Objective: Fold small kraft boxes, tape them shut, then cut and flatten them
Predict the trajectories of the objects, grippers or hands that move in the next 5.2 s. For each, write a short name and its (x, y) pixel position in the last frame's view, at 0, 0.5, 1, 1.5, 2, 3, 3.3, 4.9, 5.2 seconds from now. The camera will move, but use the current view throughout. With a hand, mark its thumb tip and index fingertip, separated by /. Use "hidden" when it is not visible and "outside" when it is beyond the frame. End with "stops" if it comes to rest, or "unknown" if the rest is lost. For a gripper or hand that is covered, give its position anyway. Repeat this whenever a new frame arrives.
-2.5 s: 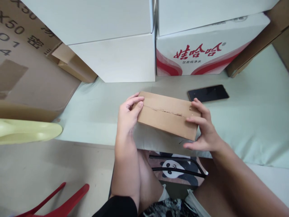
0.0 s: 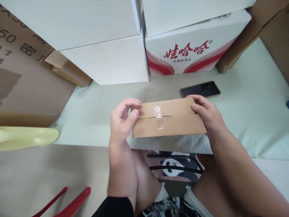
small kraft cardboard box: (168, 118) (171, 117) (174, 120) (177, 122) stops
white utility knife: hidden hidden (255, 89) hidden (195, 121) (194, 124) (191, 124) (259, 123) (274, 101)
left hand: (138, 108)/(140, 106) (154, 116)/(155, 111) (158, 119)/(157, 115) (165, 124)/(164, 116) (166, 124)/(164, 116) (165, 124)/(163, 116) (165, 124)/(164, 116) (153, 122)/(153, 112) (150, 120)/(151, 109)
right hand: (188, 104)/(185, 100) (190, 112)/(192, 109) (257, 86)/(260, 81) (203, 111)/(204, 115) (188, 116)/(189, 122) (188, 121)/(190, 124) (189, 119)/(191, 124) (278, 94)/(276, 102) (250, 91)/(261, 85)

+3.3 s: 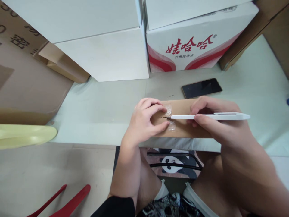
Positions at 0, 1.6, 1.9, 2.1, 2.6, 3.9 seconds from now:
white utility knife: (209, 117) (269, 117) (277, 96) (207, 97) (212, 108) (212, 108)
left hand: (167, 121)/(166, 113) (155, 119)/(155, 109) (152, 117)/(153, 105) (148, 110)/(148, 103) (145, 100)/(144, 101) (141, 111)/(148, 112)
right hand: (193, 116)/(195, 120) outside/(286, 97) (256, 86)/(268, 80) (204, 101)/(206, 102) unknown

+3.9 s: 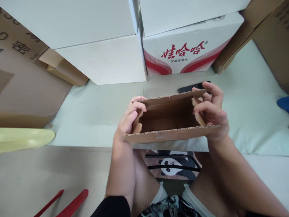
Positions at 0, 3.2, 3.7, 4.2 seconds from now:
small kraft cardboard box: (171, 118) (114, 130) (133, 113) outside
right hand: (222, 113)/(192, 118) (176, 127)/(156, 117) (180, 120)/(168, 108) outside

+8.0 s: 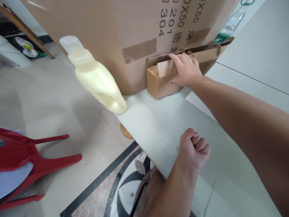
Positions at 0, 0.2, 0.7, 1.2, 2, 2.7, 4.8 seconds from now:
small kraft cardboard box: (165, 77) (168, 78) (177, 98) (267, 158) outside outside outside
left hand: (198, 137)/(188, 142) (199, 137)/(188, 142) (215, 154)/(193, 152) (217, 144)/(206, 159) outside outside/(279, 191) unknown
right hand: (168, 78)/(171, 62) (171, 84)/(174, 73) (186, 104)/(190, 103) outside outside outside outside

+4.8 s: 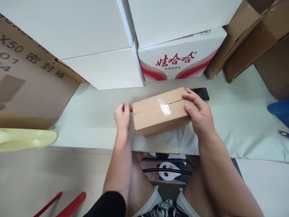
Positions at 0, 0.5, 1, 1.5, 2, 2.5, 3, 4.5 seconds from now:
small kraft cardboard box: (162, 112) (161, 112) (162, 113) (165, 114) (167, 116) (168, 116) (167, 116) (166, 113)
white utility knife: hidden hidden (193, 108) (224, 104) (200, 104) (198, 104) (195, 103) (201, 121)
right hand: (183, 105)/(181, 97) (198, 99)/(193, 96) (191, 110)/(192, 108) (207, 99)/(215, 107) (183, 104)/(188, 106) (180, 104)/(186, 108) (180, 104)/(186, 109) (211, 101)/(201, 101)

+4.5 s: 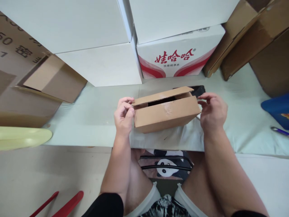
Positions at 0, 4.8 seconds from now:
small kraft cardboard box: (165, 110) (246, 40)
left hand: (133, 108)/(132, 113) (131, 97)/(130, 98)
right hand: (209, 98)/(199, 98) (217, 95)/(207, 89)

